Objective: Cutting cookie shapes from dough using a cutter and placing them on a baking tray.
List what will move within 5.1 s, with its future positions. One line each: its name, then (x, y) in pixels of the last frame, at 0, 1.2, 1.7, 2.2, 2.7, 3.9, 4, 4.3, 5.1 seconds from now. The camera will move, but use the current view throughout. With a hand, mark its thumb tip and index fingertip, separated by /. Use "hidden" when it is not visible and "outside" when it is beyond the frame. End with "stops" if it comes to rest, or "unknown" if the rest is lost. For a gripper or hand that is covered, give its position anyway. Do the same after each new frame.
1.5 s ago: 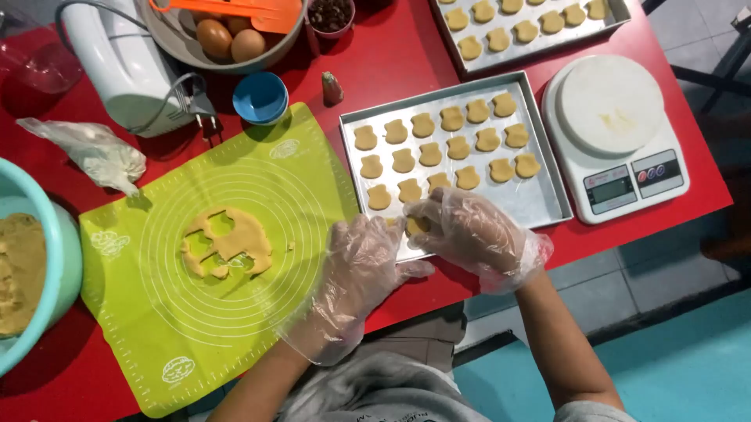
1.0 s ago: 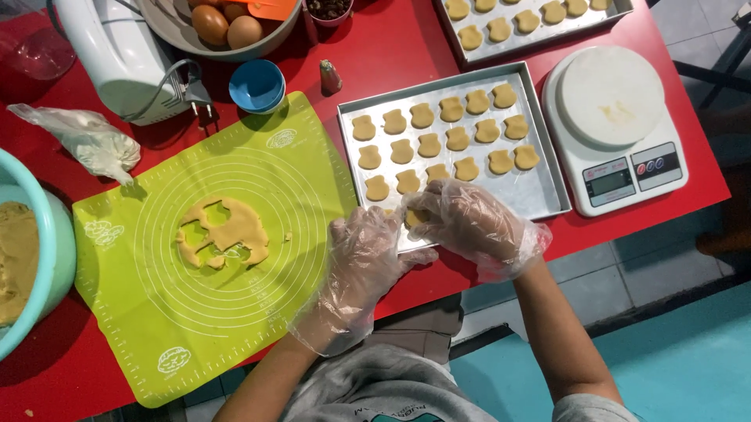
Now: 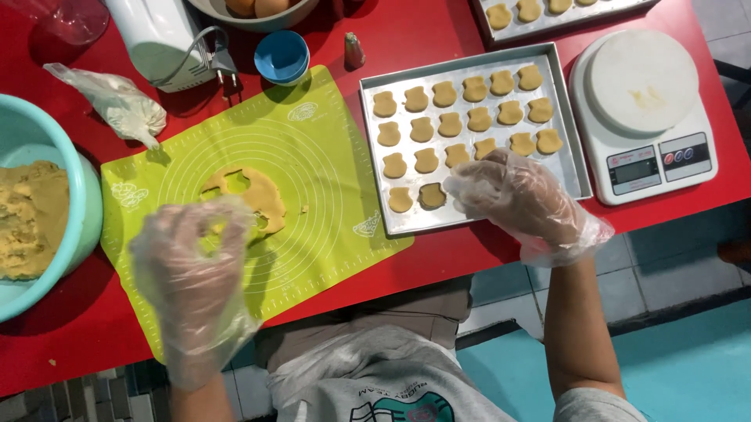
left hand: (230, 198)/(217, 206) (127, 286)/(134, 302) (268, 275)/(258, 259) (455, 217)/(419, 192) (454, 212)/(415, 180) (444, 209)/(420, 189) (428, 214)/(398, 213) (239, 234)/(224, 243) (256, 234)/(233, 236)
right hand: (489, 219)/(471, 188) (430, 207)/(425, 175) (437, 215)/(433, 183) (436, 211)/(434, 184) (436, 210)/(437, 184) (431, 207)/(432, 179) (437, 208)/(433, 183) (434, 213)/(429, 184) (443, 215)/(444, 178)

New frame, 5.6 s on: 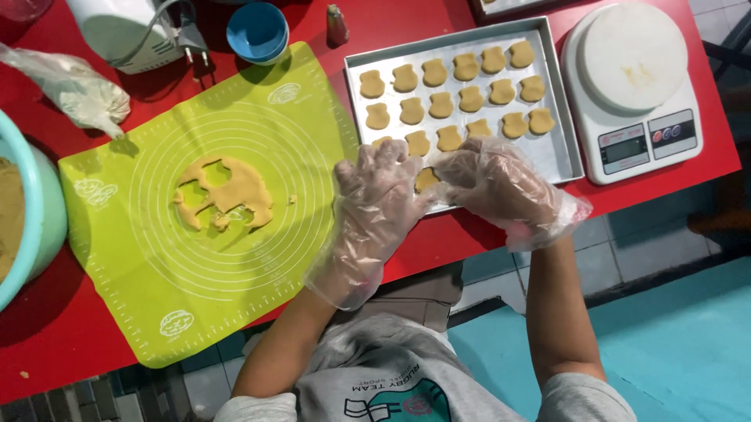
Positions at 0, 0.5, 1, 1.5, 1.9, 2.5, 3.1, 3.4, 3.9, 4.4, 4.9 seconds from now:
left hand: (439, 187)/(413, 170) (424, 182)/(415, 178) (436, 180)/(418, 177) (431, 185)/(419, 174) (342, 196)/(341, 171) (192, 216)/(168, 221) (424, 226)/(419, 187) (433, 219)/(422, 178) (443, 212)/(420, 168) (441, 211)/(426, 167) (437, 203)/(421, 168)
right hand: (426, 190)/(451, 161) (434, 186)/(449, 168) (447, 190)/(448, 181) (466, 179)/(470, 181) (452, 170)/(455, 167) (301, 231)/(294, 219) (430, 208)/(430, 158) (427, 200)/(417, 166) (433, 198)/(435, 165) (432, 195)/(449, 154) (417, 173)/(429, 155)

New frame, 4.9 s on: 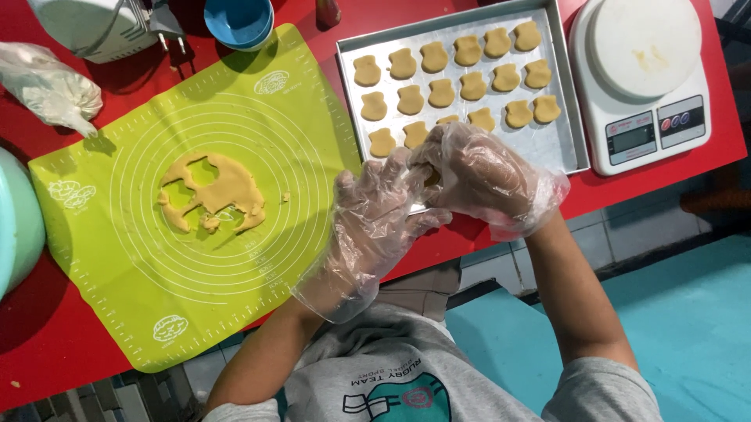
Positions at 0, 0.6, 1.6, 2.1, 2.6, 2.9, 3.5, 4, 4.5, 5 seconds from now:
small metal cookie cutter: (429, 176) (431, 173) (476, 171) (287, 197) (224, 194) (225, 189) (245, 199) (261, 179) (253, 180) hidden
left hand: (440, 201)/(424, 166) (449, 223)/(425, 158) (414, 231)/(401, 163) (208, 247)/(145, 196) (204, 216)/(149, 193) (208, 207)/(145, 180) (195, 241)/(147, 195) (223, 260)/(193, 201) (198, 228)/(134, 198) (188, 237)/(158, 198)
right hand: (417, 167)/(430, 147) (418, 189)/(429, 148) (473, 187)/(474, 156) (291, 212)/(289, 172) (228, 217)/(220, 179) (229, 202)/(226, 160) (244, 225)/(243, 172) (266, 206)/(260, 156) (255, 208)/(247, 167) (228, 231)/(202, 168)

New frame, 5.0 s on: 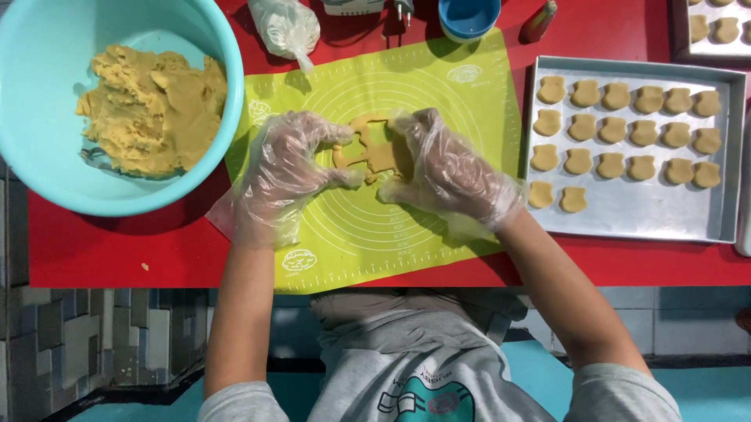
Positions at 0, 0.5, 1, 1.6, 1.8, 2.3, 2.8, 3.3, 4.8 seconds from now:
left hand: (365, 184)/(343, 143) (364, 186)/(341, 146) (364, 182)/(341, 146) (363, 180)/(341, 147) (373, 160)/(331, 146) (367, 171)/(335, 158) (362, 171)/(342, 139) (367, 167)/(339, 151) (285, 98)/(287, 99)
right hand: (394, 191)/(396, 128) (376, 180)/(393, 122) (355, 185)/(391, 116) (387, 163)/(414, 112) (380, 171)/(409, 114) (381, 165)/(414, 122) (375, 155)/(404, 114) (397, 177)/(428, 114) (324, 160)/(316, 128)

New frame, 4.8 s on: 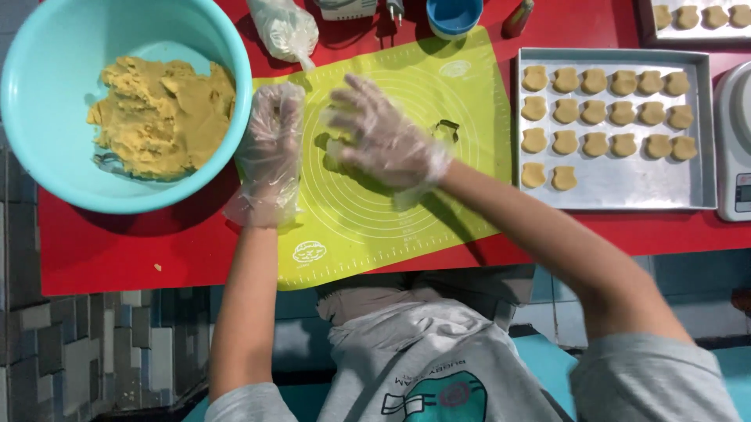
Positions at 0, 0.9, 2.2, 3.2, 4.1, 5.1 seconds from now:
small metal cookie cutter: (446, 131) (446, 131) (422, 153) (403, 152) (405, 150) (401, 160)
left hand: (293, 97)/(292, 102) (289, 103)/(292, 112) (300, 100)/(297, 101) (305, 99)/(301, 98) (314, 100)/(307, 105) (393, 138)/(378, 136)
right hand: (330, 155)/(319, 128) (322, 138)/(309, 110) (415, 174)/(426, 146) (396, 167)/(404, 140) (399, 155)/(403, 136) (464, 145)/(455, 119)

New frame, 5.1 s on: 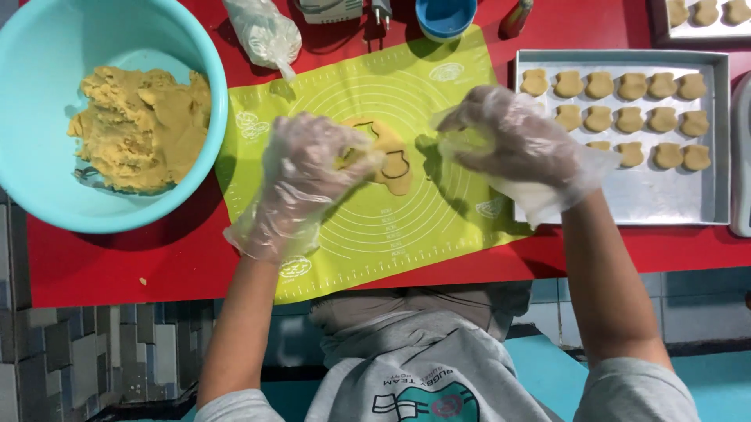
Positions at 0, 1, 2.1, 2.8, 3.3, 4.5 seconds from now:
green silicone baking mat: (368, 163) (368, 163) (364, 176) (356, 177) (348, 172) (349, 167)
left hand: (379, 150)/(363, 146) (379, 108)/(362, 118) (394, 186)/(374, 151) (398, 193)/(355, 138) (385, 194)/(377, 150) (392, 189)/(359, 153)
right hand: (454, 158)/(446, 128) (456, 133)/(469, 100) (449, 141)/(461, 144) (433, 143)/(430, 131) (406, 150)/(396, 134) (420, 149)/(391, 135)

